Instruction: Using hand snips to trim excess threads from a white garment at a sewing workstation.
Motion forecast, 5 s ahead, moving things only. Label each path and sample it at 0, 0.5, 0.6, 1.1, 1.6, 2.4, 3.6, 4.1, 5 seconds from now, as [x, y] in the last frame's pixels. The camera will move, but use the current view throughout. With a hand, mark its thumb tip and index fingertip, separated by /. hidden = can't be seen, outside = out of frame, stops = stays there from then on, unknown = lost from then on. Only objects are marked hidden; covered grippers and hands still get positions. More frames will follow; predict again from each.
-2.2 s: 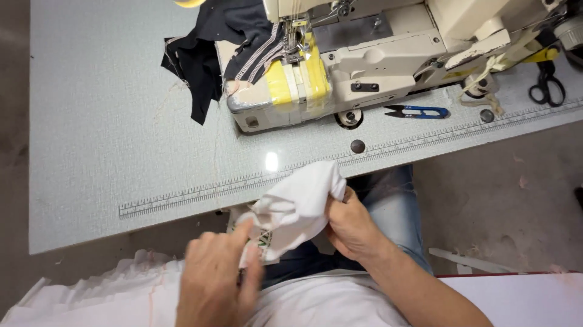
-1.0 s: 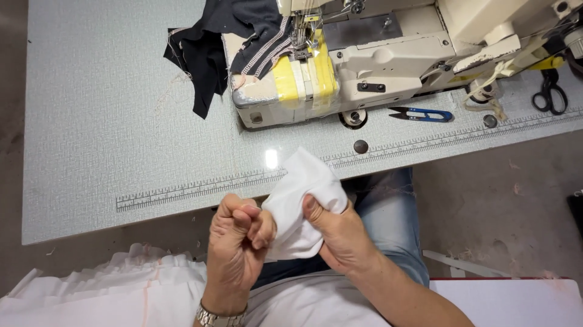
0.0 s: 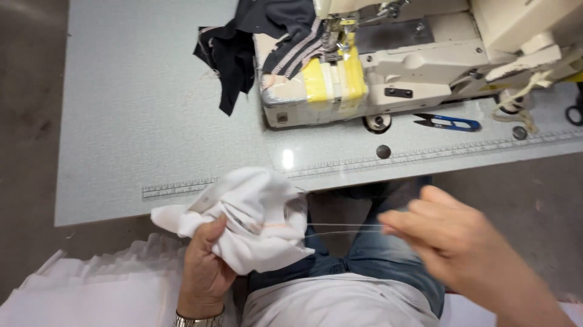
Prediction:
white garment with green lettering: [251, 221] [255, 222] [247, 224] [310, 219] [320, 212] [312, 205] [319, 258] [313, 213] [346, 207]
left hand: [223, 218]/[237, 193] [226, 212]/[232, 191] [218, 212]/[220, 191] [283, 257]/[272, 210] [244, 229]/[247, 230] [331, 291]/[293, 220] [288, 232]/[289, 226] [279, 230]/[283, 216] unknown
right hand: [393, 234]/[383, 222] [513, 260]/[488, 260] [520, 247]/[501, 251] [336, 194]/[307, 190] [340, 200]/[329, 190] [310, 257]/[295, 227] [312, 297]/[287, 233] [296, 223]/[287, 204] [364, 180]/[359, 170]

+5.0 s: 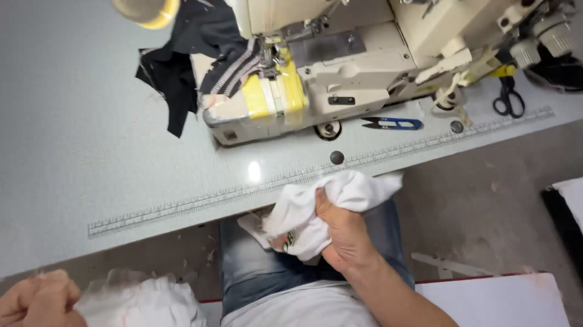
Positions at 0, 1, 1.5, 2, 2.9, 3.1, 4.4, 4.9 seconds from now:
white garment with green lettering: [305, 213] [257, 236] [268, 236] [272, 238] [275, 233] [273, 232] [153, 254] [146, 250]
right hand: [319, 184]/[314, 174] [259, 202]/[235, 199] [280, 199]/[259, 198] [265, 219]/[250, 206] [279, 205]/[272, 198] [274, 210]/[262, 199] [436, 246]/[409, 226] unknown

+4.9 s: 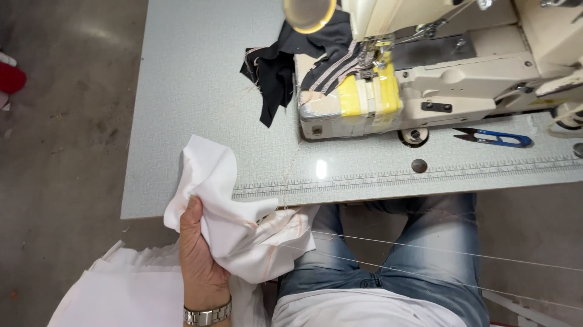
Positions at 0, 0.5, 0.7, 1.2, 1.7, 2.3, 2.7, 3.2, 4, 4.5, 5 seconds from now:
white garment with green lettering: [235, 218] [253, 212] [270, 210] [263, 212] [339, 214] [335, 212] [345, 199] [371, 191] [367, 207] [360, 210] [370, 197]
left hand: [195, 197]/[203, 183] [220, 187]/[235, 172] [241, 186]/[255, 171] [239, 194]/[235, 183] [220, 188]/[226, 173] [300, 173]/[303, 187] [309, 163]/[311, 159] [346, 197]/[346, 187] [345, 201]/[348, 186] [319, 187]/[321, 181] [349, 205]/[346, 195]

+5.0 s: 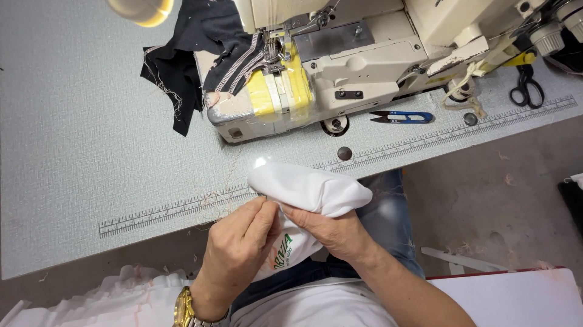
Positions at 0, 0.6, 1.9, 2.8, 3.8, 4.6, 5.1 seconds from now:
white garment with green lettering: [301, 200] [294, 213] [291, 226] [280, 227] [344, 192] [219, 203] [214, 210]
left hand: [279, 213]/[275, 203] [275, 223]/[262, 195] [258, 209]/[256, 224] [236, 231]/[236, 244] [188, 235]/[208, 234] [190, 208]/[199, 190] [211, 202]/[209, 179]
right hand: [289, 206]/[285, 182] [291, 209]/[281, 185] [284, 216]/[277, 200] [266, 224]/[262, 214] [339, 189]/[338, 185] [398, 210]/[378, 206] [401, 224]/[381, 208]

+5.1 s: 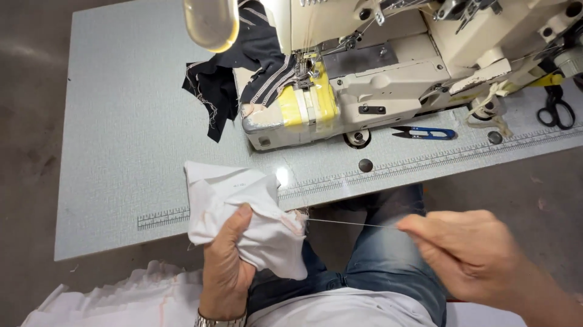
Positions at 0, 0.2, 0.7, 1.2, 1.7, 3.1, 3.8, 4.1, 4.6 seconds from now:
white garment with green lettering: [246, 216] [234, 227] [278, 243] [319, 233] [240, 172] [317, 171] [315, 175] [315, 183] [316, 187]
blue-handled thread snips: [425, 134] [425, 134] [425, 134] [425, 134] [430, 133] [338, 150] [338, 153] [390, 158] [376, 142]
left hand: [245, 208]/[242, 188] [215, 211]/[212, 193] [320, 280]/[321, 243] [277, 225]/[285, 223] [273, 136]/[282, 131] [304, 123]/[318, 131] [300, 130]/[309, 149] [300, 139]/[311, 150] [304, 143]/[313, 154]
right hand: [424, 241]/[405, 224] [539, 233]/[513, 221] [317, 201]/[305, 204] [348, 188]/[310, 186] [454, 151]/[445, 145] [336, 135]/[330, 123] [335, 142]/[332, 122] [357, 140]/[370, 141] [353, 120]/[352, 139]

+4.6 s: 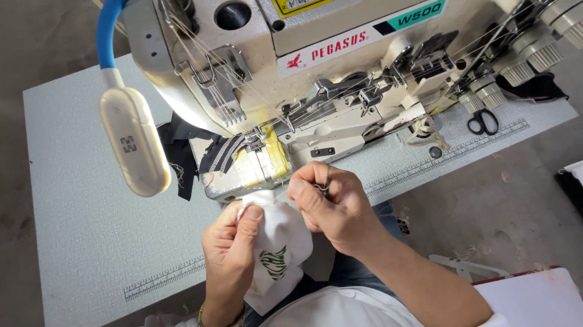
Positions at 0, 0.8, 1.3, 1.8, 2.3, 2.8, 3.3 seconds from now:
white garment with green lettering: [273, 247] [275, 253] [274, 251] [274, 258] [273, 261] [274, 262] [265, 260]
blue-handled thread snips: [322, 191] [316, 204] [326, 191] [320, 203] [316, 196] [306, 220] [297, 262]
left hand: [257, 210]/[267, 215] [264, 219]/[275, 222] [276, 224]/[275, 221] [272, 228]/[273, 225] [281, 234]/[276, 241] [270, 236]/[267, 235] [275, 254]/[264, 254]
right hand: [292, 190]/[296, 202] [284, 213]/[292, 222] [294, 198]/[295, 209] [291, 212]/[294, 223] [281, 213]/[290, 217] [301, 230]/[282, 242] [279, 273]/[275, 285]

